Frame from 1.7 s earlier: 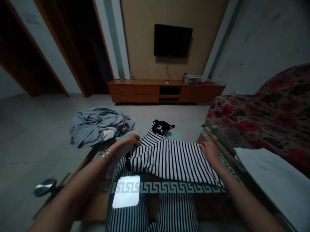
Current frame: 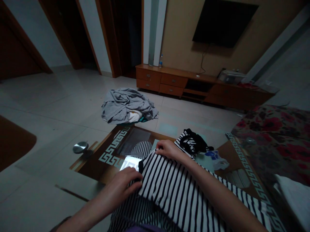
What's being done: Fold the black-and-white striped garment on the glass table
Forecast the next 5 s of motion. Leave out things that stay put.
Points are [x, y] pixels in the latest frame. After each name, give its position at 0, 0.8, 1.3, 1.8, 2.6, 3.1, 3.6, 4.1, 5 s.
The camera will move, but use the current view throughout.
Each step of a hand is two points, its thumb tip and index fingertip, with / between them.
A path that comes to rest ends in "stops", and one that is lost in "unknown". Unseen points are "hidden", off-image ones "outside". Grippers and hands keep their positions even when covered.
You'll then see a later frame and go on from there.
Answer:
black-and-white striped shirt: [186, 195] [186, 194] [184, 192] [184, 196] [182, 187] [181, 187] [181, 187] [180, 184] [181, 195]
left hand: [139, 183]/[143, 181] [153, 158]/[153, 152] [157, 154]/[161, 151] [158, 159]/[162, 162] [155, 158]/[154, 160] [156, 157]/[155, 158] [159, 161]/[159, 162] [157, 164]/[157, 163] [161, 159]/[158, 161]
right hand: [156, 153]/[157, 151] [198, 149]/[197, 145] [192, 136]/[190, 138] [231, 153]/[229, 153] [198, 125]/[200, 123] [198, 142]/[199, 140] [188, 142]/[187, 141] [181, 132]/[180, 133] [220, 137]/[215, 129]

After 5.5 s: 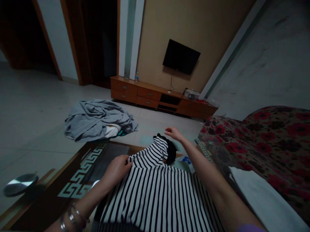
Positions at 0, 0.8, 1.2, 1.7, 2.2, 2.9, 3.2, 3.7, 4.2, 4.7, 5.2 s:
black-and-white striped shirt: [157, 195] [155, 195] [160, 193] [160, 191] [159, 192] [161, 188] [161, 185] [165, 187] [165, 189] [165, 191] [163, 189]
left hand: [130, 162]/[129, 166] [131, 164]/[128, 168] [133, 164]/[129, 168] [133, 164]/[130, 168] [134, 164]/[130, 168] [162, 136]/[166, 134] [161, 134]/[161, 134] [160, 135]/[158, 134] [161, 134]/[159, 135] [160, 137]/[157, 136] [152, 137]/[149, 138]
right hand: [165, 133]/[165, 132] [165, 131]/[164, 130] [170, 157]/[172, 153] [167, 133]/[164, 129] [171, 142]/[171, 140] [174, 145]/[169, 141] [170, 146]/[165, 141] [173, 145]/[171, 144] [181, 153]/[178, 147] [166, 161]/[164, 159] [179, 146]/[177, 144]

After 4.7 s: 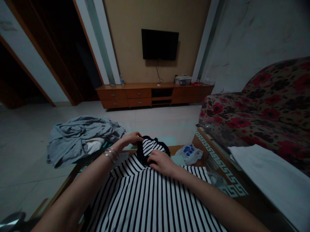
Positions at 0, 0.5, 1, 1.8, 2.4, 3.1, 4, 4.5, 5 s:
black-and-white striped shirt: [154, 197] [154, 194] [150, 194] [147, 199] [149, 202] [146, 202] [143, 193] stops
left hand: [143, 139]/[142, 139] [136, 142]/[133, 143] [124, 173]/[124, 171] [112, 180]/[116, 166] [112, 182]/[114, 168] [105, 177]/[103, 179] [125, 172]/[130, 166] [138, 188]/[145, 174] [136, 179]/[141, 166]
right hand: [150, 165]/[148, 163] [165, 144]/[163, 142] [139, 146]/[136, 144] [142, 147]/[139, 148] [141, 147]/[142, 148] [153, 142]/[151, 141] [151, 149]/[150, 148] [153, 145]/[152, 138] [159, 139]/[157, 140]

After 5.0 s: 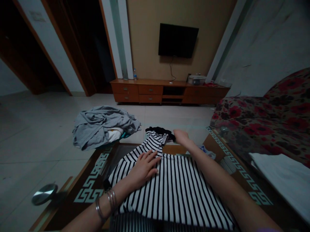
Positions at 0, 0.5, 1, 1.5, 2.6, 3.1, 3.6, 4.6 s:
black-and-white striped shirt: [164, 184] [162, 179] [162, 181] [162, 183] [163, 179] [166, 186] [168, 189] [170, 185]
left hand: [157, 169]/[161, 158] [148, 160]/[145, 150] [149, 161]/[146, 151] [148, 161]/[145, 151] [117, 168]/[112, 168] [117, 188]/[111, 169] [161, 166]/[168, 163] [170, 157]/[169, 157]
right hand: [177, 135]/[174, 135] [149, 136]/[150, 131] [147, 126]/[151, 125] [147, 135]/[151, 131] [206, 165]/[206, 157] [233, 217]/[226, 200] [222, 170]/[214, 163] [214, 161]/[213, 162]

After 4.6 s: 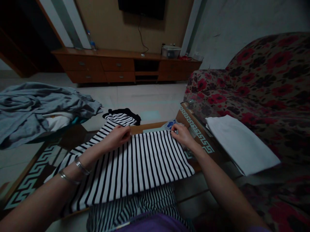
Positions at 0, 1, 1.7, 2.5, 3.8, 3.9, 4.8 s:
black-and-white striped shirt: [131, 162] [132, 163] [128, 164] [118, 172] [115, 170] [113, 172] [115, 166]
left hand: [130, 136]/[129, 137] [133, 149]/[135, 137] [111, 164]/[115, 150] [93, 170]/[105, 157] [67, 166]/[75, 160] [51, 165]/[63, 157] [111, 174]/[118, 160]
right hand: [173, 132]/[172, 133] [165, 127]/[166, 125] [111, 112]/[113, 112] [117, 231]/[114, 229] [126, 167]/[112, 168] [134, 162]/[111, 164] [155, 130]/[158, 127]

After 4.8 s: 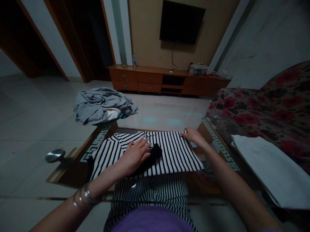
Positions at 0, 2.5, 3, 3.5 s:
black-and-white striped shirt: [146, 153] [105, 164] [102, 169] [108, 164]
left hand: [147, 155]/[151, 147] [132, 181]/[140, 176] unknown
right hand: [180, 133]/[182, 131] [75, 171]/[80, 161] [87, 156]/[82, 156] [121, 147]/[117, 144]

